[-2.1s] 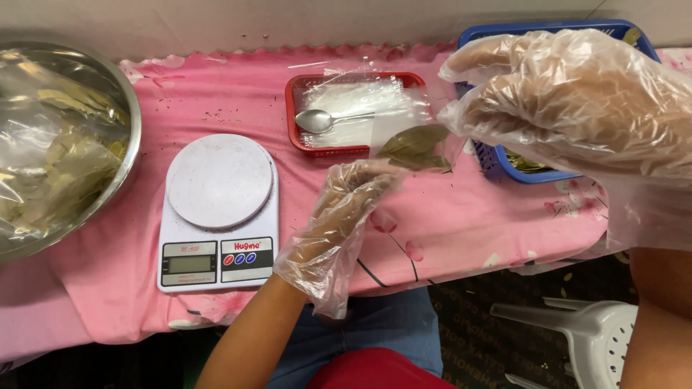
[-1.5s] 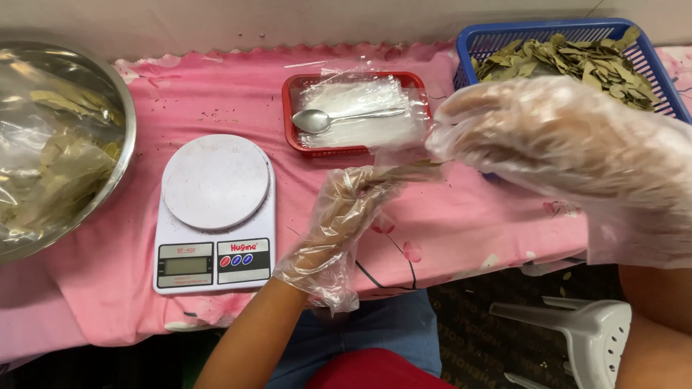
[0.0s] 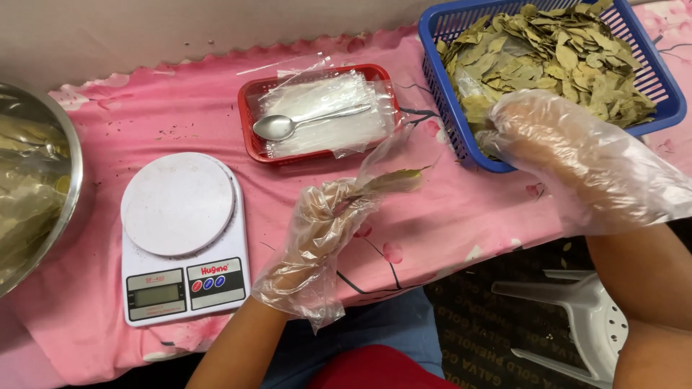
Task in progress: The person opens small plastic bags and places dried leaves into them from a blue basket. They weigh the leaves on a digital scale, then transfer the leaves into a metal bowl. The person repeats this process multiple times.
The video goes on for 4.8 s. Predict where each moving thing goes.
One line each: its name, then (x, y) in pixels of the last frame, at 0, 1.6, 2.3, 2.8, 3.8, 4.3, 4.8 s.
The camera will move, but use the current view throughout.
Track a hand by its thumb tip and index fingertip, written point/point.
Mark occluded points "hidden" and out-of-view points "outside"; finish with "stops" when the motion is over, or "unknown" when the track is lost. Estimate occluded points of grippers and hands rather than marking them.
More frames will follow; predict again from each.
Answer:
small clear plastic bag: (389, 173) (388, 173) (371, 156) (366, 193) (370, 181) (363, 179) (369, 188)
small bunch of dried leaves: (489, 140) (421, 147) hidden hidden hidden hidden hidden
small dried leaf: hidden hidden (412, 204) (412, 204) hidden hidden (418, 182)
left hand: (357, 212)/(362, 196) (340, 217)/(360, 185) (348, 203)/(357, 184) (369, 224)/(351, 153) (353, 209)/(358, 178) (365, 218)/(362, 166) (337, 217)/(362, 182)
right hand: (483, 139)/(502, 132) (412, 138)/(424, 152) (401, 149)/(389, 121) (377, 188)/(357, 171) (388, 193)/(399, 193) (395, 192)/(393, 175) (430, 199)/(416, 191)

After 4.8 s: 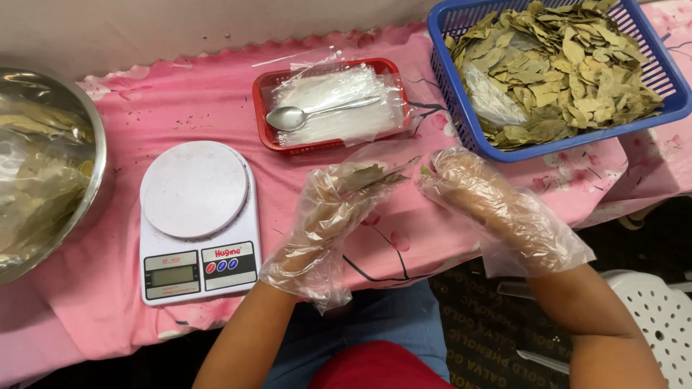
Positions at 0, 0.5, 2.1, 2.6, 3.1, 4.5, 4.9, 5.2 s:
small clear plastic bag: (378, 173) (379, 172) (369, 172) (257, 225) (210, 211) (219, 200) (180, 196) (183, 192)
left hand: (347, 200)/(372, 168) (347, 200)/(374, 167) (353, 180)/(351, 138) (181, 269)/(179, 278) (216, 292)/(204, 262) (182, 285)/(200, 285) (208, 286)/(123, 250) (199, 293)/(130, 250)
right hand: (438, 186)/(424, 179) (420, 190)/(424, 189) (398, 159)/(392, 150) (281, 198)/(279, 190) (222, 194)/(228, 195) (261, 187)/(228, 176) (196, 181)/(197, 197) (202, 171)/(200, 187)

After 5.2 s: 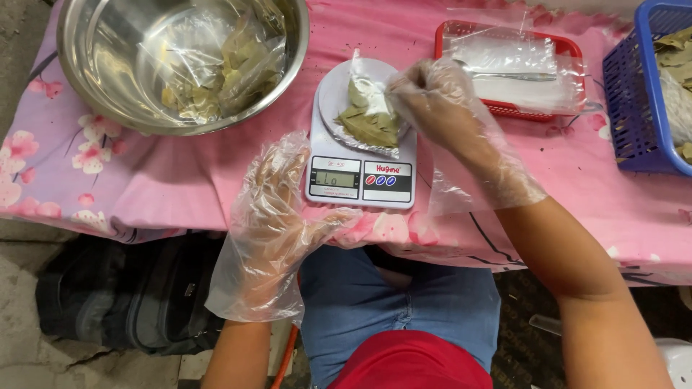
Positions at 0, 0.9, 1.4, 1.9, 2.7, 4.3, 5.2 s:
small clear plastic bag: (370, 108) outside outside stops
small clear plastic bag: hidden hidden hidden hidden (532, 43) (608, 90) (580, 120)
left hand: (349, 208)/(309, 147) (350, 204)/(281, 143) (354, 208)/(311, 148) (502, 216)/(507, 162) (543, 193)/(565, 191) (603, 105)/(589, 102) (540, 137)/(560, 118)
right hand: (395, 94)/(397, 107) outside outside/(499, 5) (531, 8)/outside (538, 12)/outside (619, 115)/(614, 111) (595, 119)/(598, 118)

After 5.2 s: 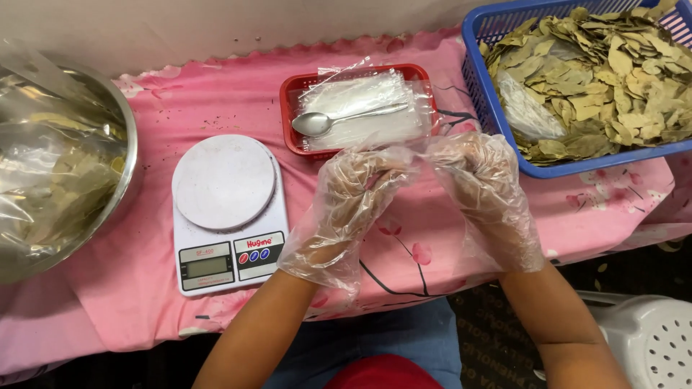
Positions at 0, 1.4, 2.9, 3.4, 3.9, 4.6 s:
small clear plastic bag: (417, 151) (419, 171) (432, 173) (437, 178) (455, 202) (453, 200)
left hand: (387, 176)/(399, 154) (407, 178)/(402, 162) (377, 163)/(388, 169) (395, 184)/(403, 178) (415, 208)/(412, 203) (416, 203)/(414, 201)
right hand: (432, 147)/(433, 146) (435, 157)/(425, 163) (526, 36)/(534, 24) (540, 39)/(519, 28) (584, 117)/(576, 73) (586, 86)/(592, 86)

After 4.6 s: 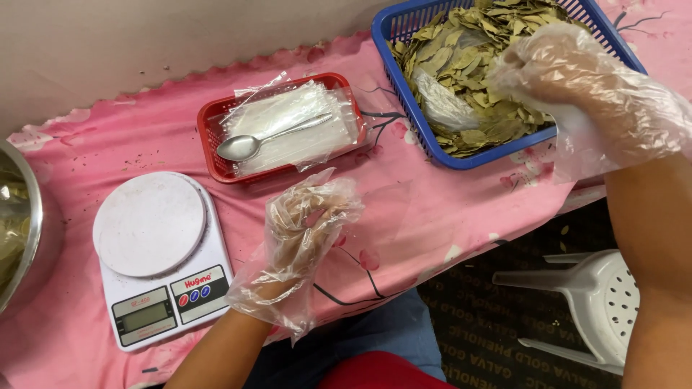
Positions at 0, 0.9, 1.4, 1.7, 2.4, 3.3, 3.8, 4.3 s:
small bunch of dried leaves: hidden hidden hidden hidden (515, 14) (396, 151) (383, 168) (375, 176)
left hand: (346, 214)/(338, 215) (340, 219)/(347, 213) (331, 220)/(334, 201) (341, 220)/(342, 216) (343, 216)/(339, 217) (346, 215)/(342, 217) (342, 216)/(333, 220) (345, 211)/(342, 210)
right hand: (484, 78)/(494, 75) (507, 63)/(507, 75) (460, 95)/(464, 89) (462, 73)/(465, 51) (517, 49)/(504, 31) (393, 153)/(383, 167) (391, 168)/(366, 184) (410, 163)/(377, 164)

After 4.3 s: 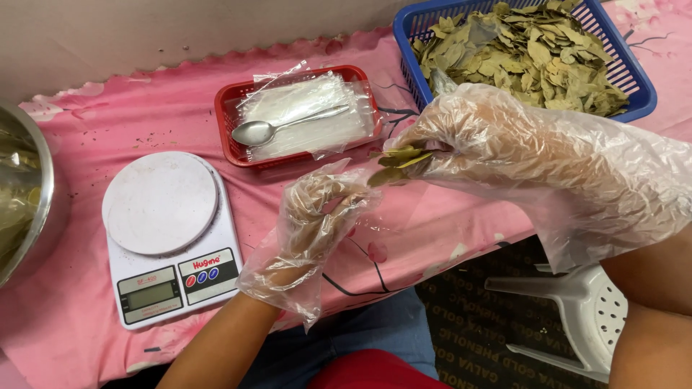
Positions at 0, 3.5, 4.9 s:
small clear plastic bag: (389, 197) (397, 175) (397, 186)
small bunch of dried leaves: (402, 164) (401, 183) (400, 191)
left hand: (363, 200)/(362, 198) (371, 209)/(361, 168) (304, 213)/(300, 183)
right hand: (442, 151)/(402, 154) (466, 120)/(435, 130) (542, 58)/(529, 56)

